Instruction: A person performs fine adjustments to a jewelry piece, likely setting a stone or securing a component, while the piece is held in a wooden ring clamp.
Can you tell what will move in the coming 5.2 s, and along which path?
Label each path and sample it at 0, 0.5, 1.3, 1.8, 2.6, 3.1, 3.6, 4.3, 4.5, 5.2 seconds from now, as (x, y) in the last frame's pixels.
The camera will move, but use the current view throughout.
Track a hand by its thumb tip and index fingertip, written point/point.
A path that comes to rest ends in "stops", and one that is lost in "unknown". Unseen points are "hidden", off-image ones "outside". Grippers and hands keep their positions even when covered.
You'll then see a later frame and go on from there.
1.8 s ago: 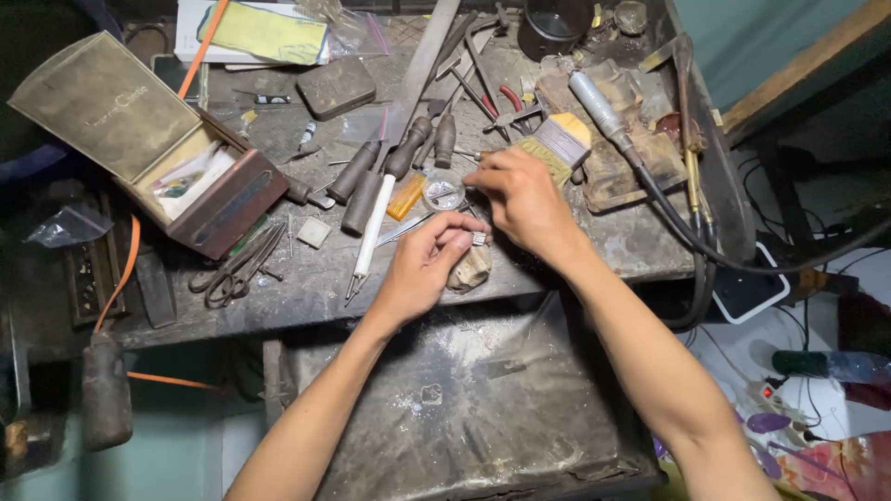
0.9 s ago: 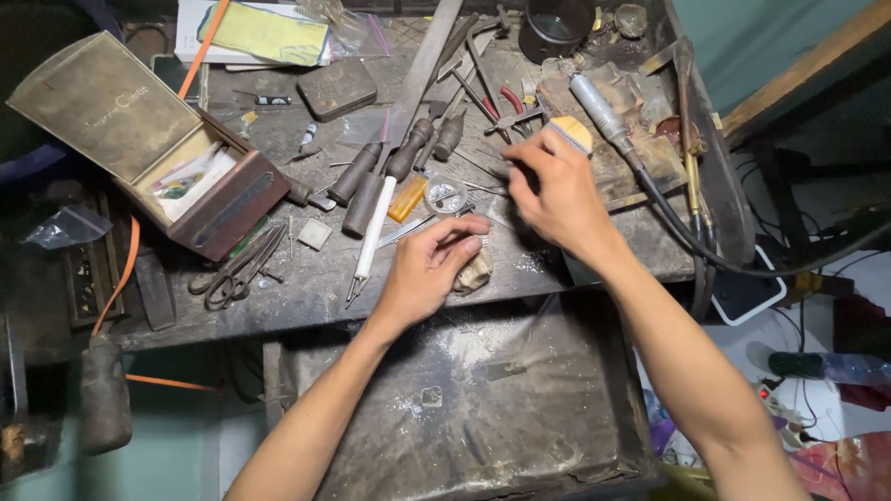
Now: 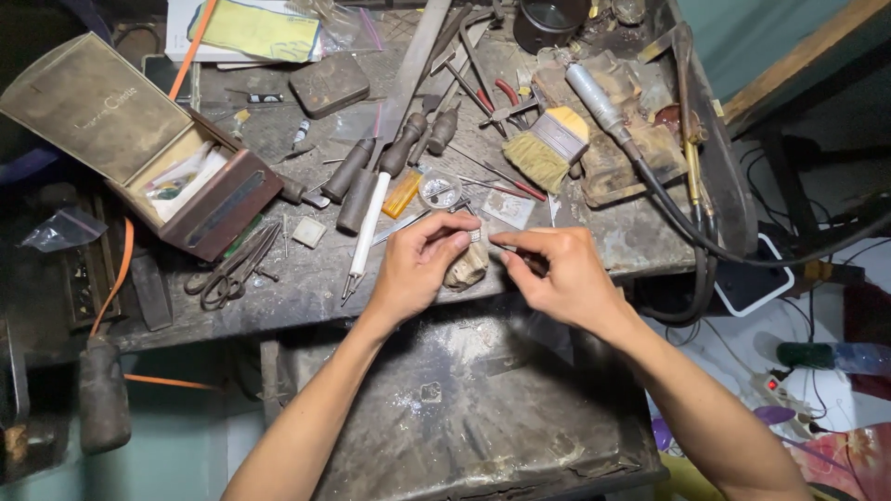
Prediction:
small wooden-handled graver: (523, 253) (511, 250) (507, 245) (513, 243) (513, 248) (512, 247) (506, 250) stops
right hand: (508, 254)/(490, 241) (491, 255)/(477, 235) (493, 251)/(475, 242) (500, 247)/(483, 237) (496, 252)/(480, 244) (494, 248)/(480, 242) (494, 255)/(488, 257) (492, 256)/(488, 259) (495, 261)/(489, 265) (493, 255)/(494, 264)

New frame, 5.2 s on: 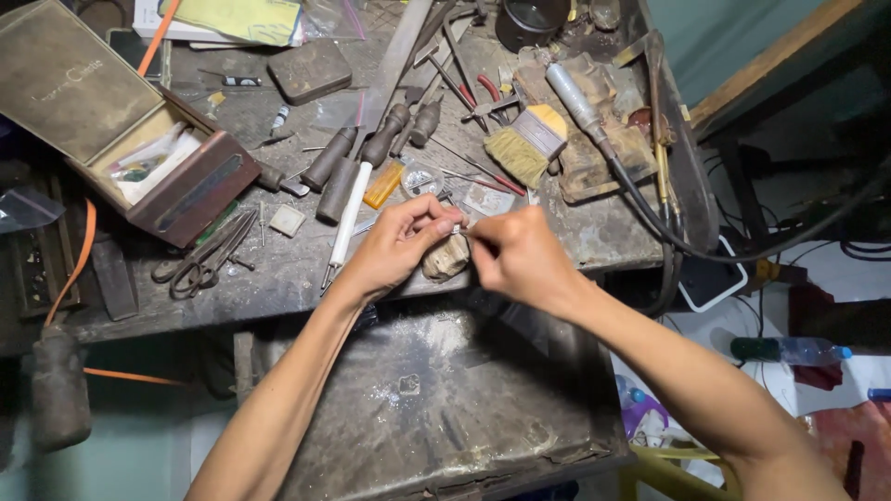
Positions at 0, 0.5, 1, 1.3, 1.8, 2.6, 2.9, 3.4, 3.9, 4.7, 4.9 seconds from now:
right hand: (476, 246)/(476, 254) (479, 243)/(483, 253) (475, 235)/(476, 241) (471, 237)/(475, 242) (476, 246)/(473, 249) (476, 240)/(461, 232) (475, 237)/(459, 230) (473, 240)/(466, 238) (474, 246)/(471, 251) (475, 243)/(477, 248) (479, 248)/(480, 256)

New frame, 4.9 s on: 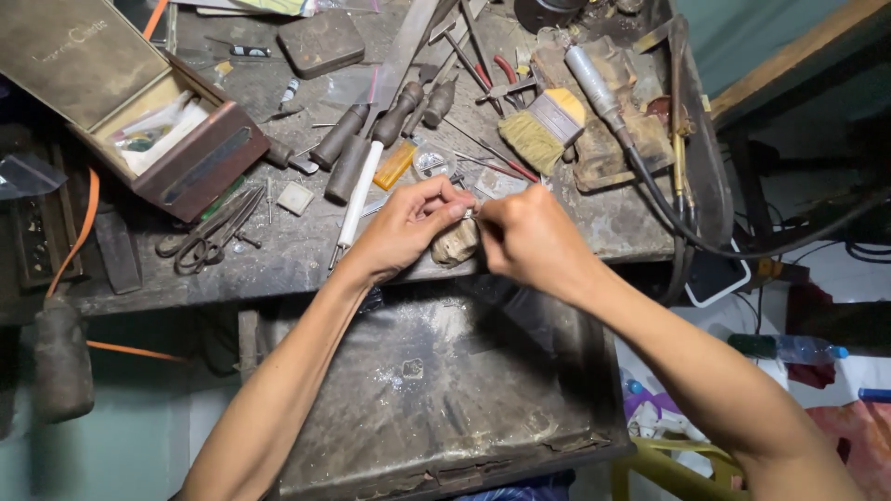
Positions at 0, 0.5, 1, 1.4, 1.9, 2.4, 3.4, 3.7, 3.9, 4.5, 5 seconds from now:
small wooden-handled graver: (489, 224) (490, 224) (498, 222) (505, 220) (514, 218) (518, 241) (498, 234) (503, 240) (505, 234) stops
right hand: (491, 235)/(491, 243) (490, 235)/(490, 241) (488, 236)/(490, 241) (487, 243)/(489, 244) (512, 218)/(492, 197) (509, 237)/(477, 221) (492, 234)/(483, 212) (481, 247)/(474, 219) (488, 234)/(473, 222) stops

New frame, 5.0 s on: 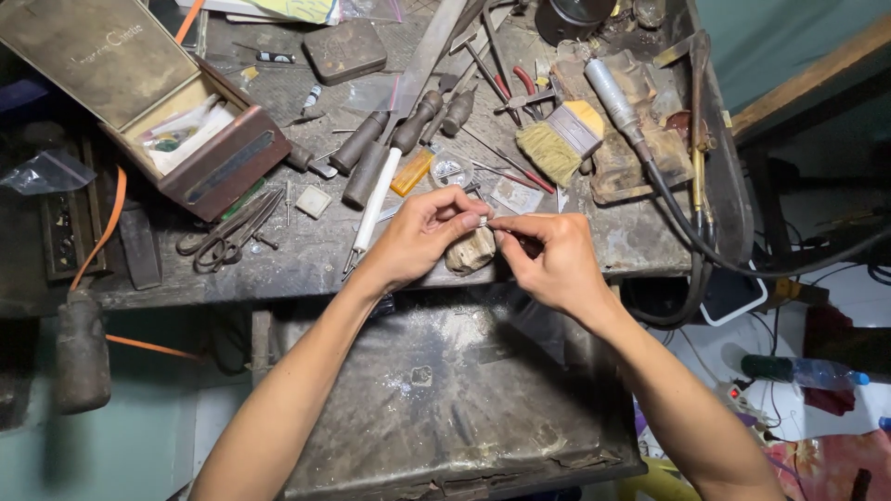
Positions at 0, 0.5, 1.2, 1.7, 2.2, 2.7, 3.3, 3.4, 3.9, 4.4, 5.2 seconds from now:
right hand: (504, 237)/(489, 230) (503, 239)/(489, 232) (502, 241)/(495, 242) (504, 241)/(505, 247) (501, 236)/(501, 241) (501, 242)/(499, 244) (503, 231)/(506, 238) (503, 239)/(504, 247) (503, 234)/(507, 240) (502, 242)/(499, 246) (503, 238)/(488, 228)

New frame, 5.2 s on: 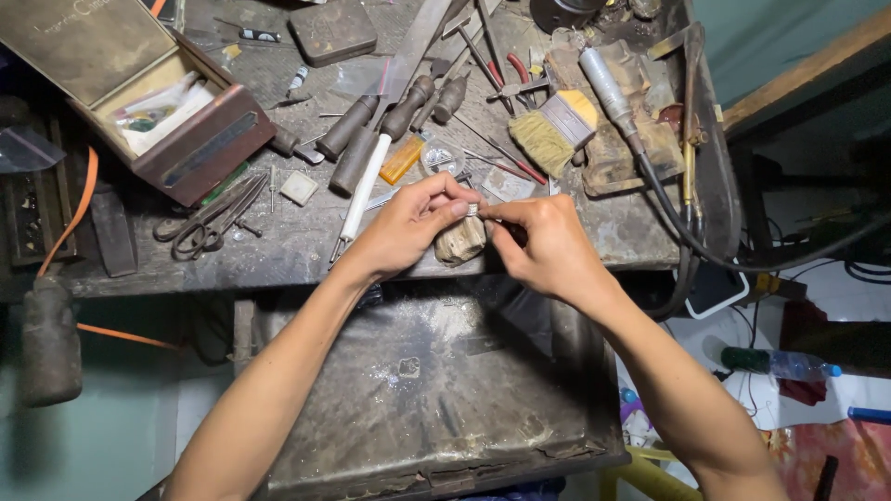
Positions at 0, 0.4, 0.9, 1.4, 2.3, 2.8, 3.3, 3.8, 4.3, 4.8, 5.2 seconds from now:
right hand: (494, 228)/(479, 218) (493, 228)/(478, 218) (489, 234)/(479, 229) (493, 229)/(486, 227) (493, 228)/(477, 219) (495, 226)/(487, 228) (496, 231)/(489, 230) stops

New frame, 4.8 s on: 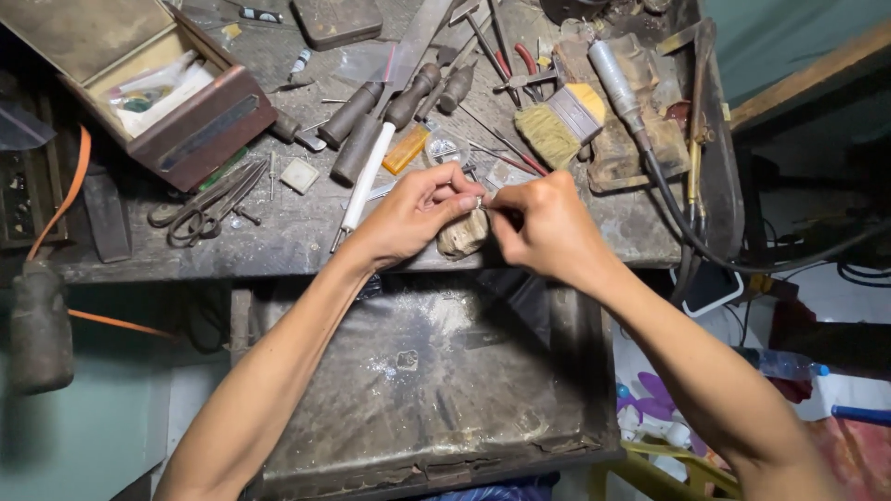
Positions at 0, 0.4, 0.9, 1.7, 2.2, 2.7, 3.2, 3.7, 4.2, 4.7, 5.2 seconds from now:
small wooden-handled graver: (510, 214) (503, 212) (498, 213) (504, 206) (512, 211) (521, 216) (521, 222) (518, 212) (513, 214) (514, 216) (535, 210)
left hand: (474, 201)/(478, 197) (477, 202)/(478, 197) (475, 200)/(479, 196) (474, 201)/(476, 200) (471, 201)/(472, 201) (471, 200)/(478, 194) (467, 195)/(480, 186) (470, 180)/(478, 176) (467, 175)/(477, 171) (479, 211)/(484, 167) (471, 201)/(476, 171)
right hand: (497, 219)/(497, 226) (495, 226)/(495, 228) (495, 224)/(493, 229) (494, 215)/(496, 219) (494, 223)/(500, 228) (510, 216)/(498, 212) (503, 210)/(490, 197) (488, 197)/(481, 192) (484, 198)/(477, 195) (482, 198)/(480, 193) (506, 194)/(512, 167)

